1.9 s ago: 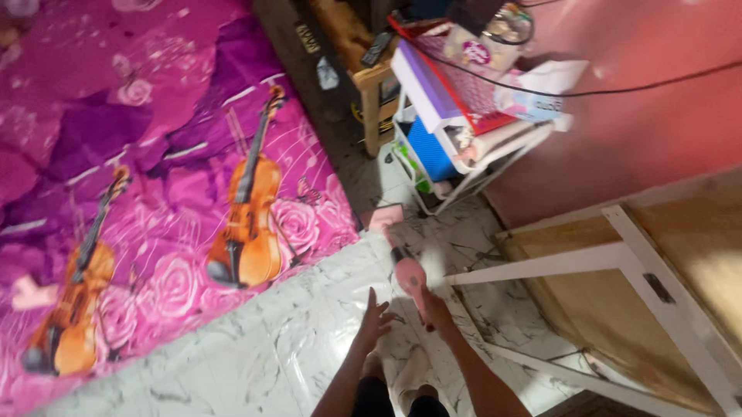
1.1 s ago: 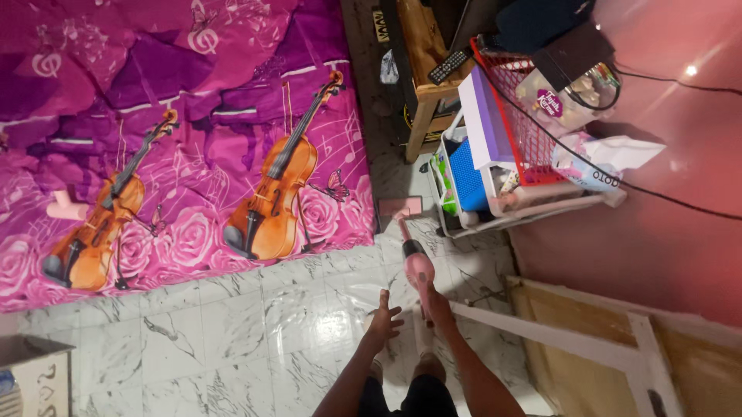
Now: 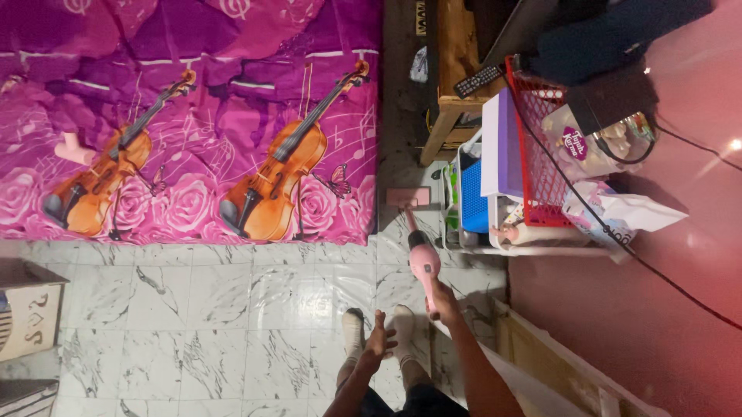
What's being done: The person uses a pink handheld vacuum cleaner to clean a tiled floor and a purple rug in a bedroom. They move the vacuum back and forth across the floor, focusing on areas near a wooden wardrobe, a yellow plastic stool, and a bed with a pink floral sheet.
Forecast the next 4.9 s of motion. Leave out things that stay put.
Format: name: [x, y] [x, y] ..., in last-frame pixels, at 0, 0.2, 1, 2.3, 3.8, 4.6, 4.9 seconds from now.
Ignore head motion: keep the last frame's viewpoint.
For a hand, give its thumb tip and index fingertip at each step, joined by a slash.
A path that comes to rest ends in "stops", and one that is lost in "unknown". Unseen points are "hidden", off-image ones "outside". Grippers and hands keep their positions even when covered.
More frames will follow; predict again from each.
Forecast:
pink handheld vacuum cleaner: [422, 256] [420, 281] [416, 280] [420, 231] [428, 255] [427, 269] [431, 239]
left hand: [379, 306]/[384, 310] [383, 306]/[389, 310] [384, 304]/[390, 308] [374, 292]/[381, 291] [389, 296]/[395, 296] [383, 296]/[389, 296] [380, 292]/[386, 291]
right hand: [432, 269]/[424, 289] [425, 296]/[419, 320] [420, 309]/[420, 293] [428, 243]/[421, 266] [429, 275]/[427, 294] [432, 292]/[426, 312] [436, 262]/[433, 272]

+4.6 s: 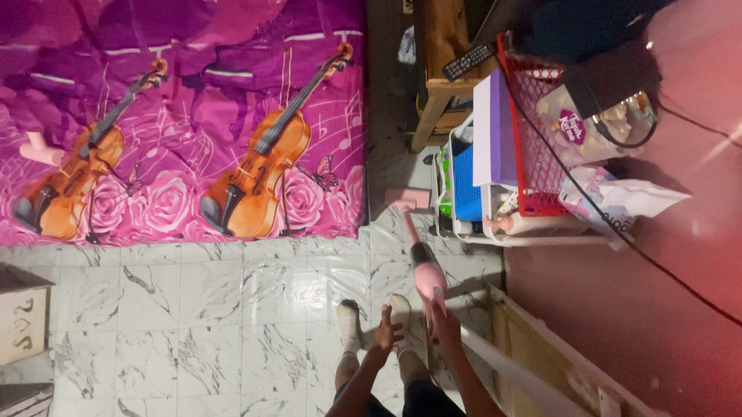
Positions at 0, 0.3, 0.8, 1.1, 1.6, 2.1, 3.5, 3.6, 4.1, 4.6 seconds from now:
pink handheld vacuum cleaner: [427, 272] [428, 242] [417, 256] [415, 230] [418, 229] [413, 237] [406, 214] [403, 217] [397, 199] [381, 233]
left hand: [384, 303]/[390, 302] [380, 299]/[386, 298] [387, 296]/[394, 296] [383, 298]/[391, 298] [373, 277]/[382, 272] [355, 268]/[365, 260] [355, 263]/[364, 258] [355, 260]/[365, 256] [350, 261]/[360, 257] [357, 261]/[368, 264]
right hand: [433, 295]/[428, 316] [435, 265]/[432, 275] [420, 276]/[419, 285] [420, 248]/[422, 260] [425, 241]/[419, 259] [417, 249]/[413, 270] [414, 225]/[407, 247] [413, 229]/[406, 251] [405, 203]/[396, 227] [387, 243]/[376, 265]

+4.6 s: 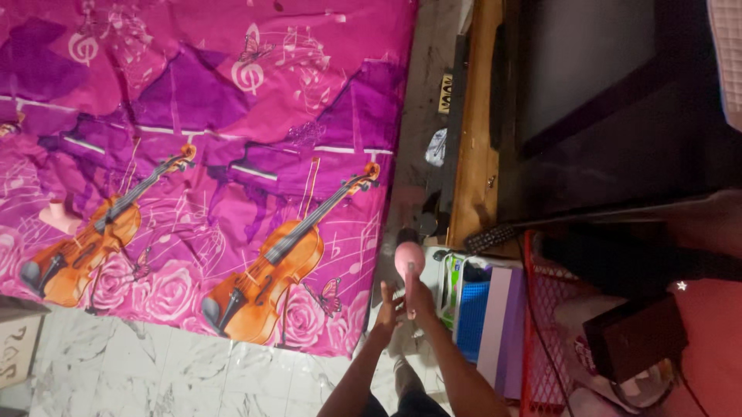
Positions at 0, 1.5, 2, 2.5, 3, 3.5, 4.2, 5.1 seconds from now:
pink handheld vacuum cleaner: [408, 254] [419, 251] [420, 256] [425, 265] [423, 286] [429, 280] [419, 274] [421, 277]
left hand: [382, 282]/[394, 284] [383, 291]/[393, 289] [386, 290]/[396, 289] [388, 299]/[397, 297] [391, 297]/[401, 295] [387, 311]/[399, 307] [387, 311]/[399, 307] [380, 320]/[393, 317]
right hand: [414, 264]/[402, 286] [422, 262]/[417, 287] [425, 272]/[416, 295] [421, 289]/[427, 288] [426, 315]/[424, 315] [437, 292]/[431, 315] [421, 282]/[418, 319] [416, 295]/[424, 295]

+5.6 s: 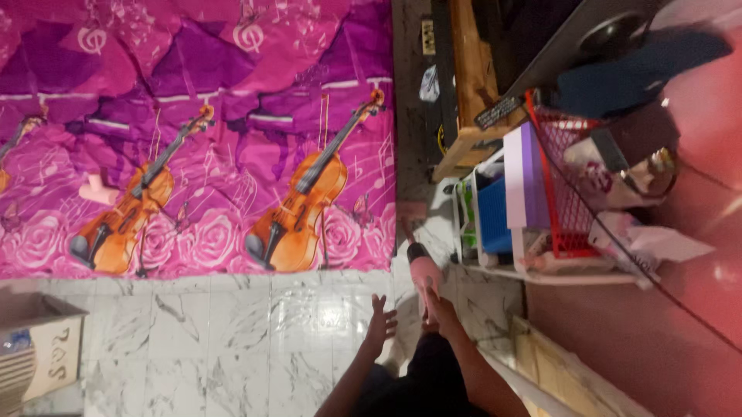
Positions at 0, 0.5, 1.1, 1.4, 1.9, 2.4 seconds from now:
pink handheld vacuum cleaner: [423, 268] [405, 242] [388, 188] [381, 161] [389, 135] [369, 98]
left hand: [375, 293]/[384, 292] [371, 263]/[377, 264] [339, 226]/[351, 226] [333, 209]/[344, 210] [337, 166]/[354, 171] [319, 120]/[333, 119]
right hand: [426, 283]/[422, 301] [411, 239]/[406, 267] [398, 192]/[387, 211] [393, 164]/[383, 161] [406, 141]/[392, 141] [383, 107]/[369, 109]

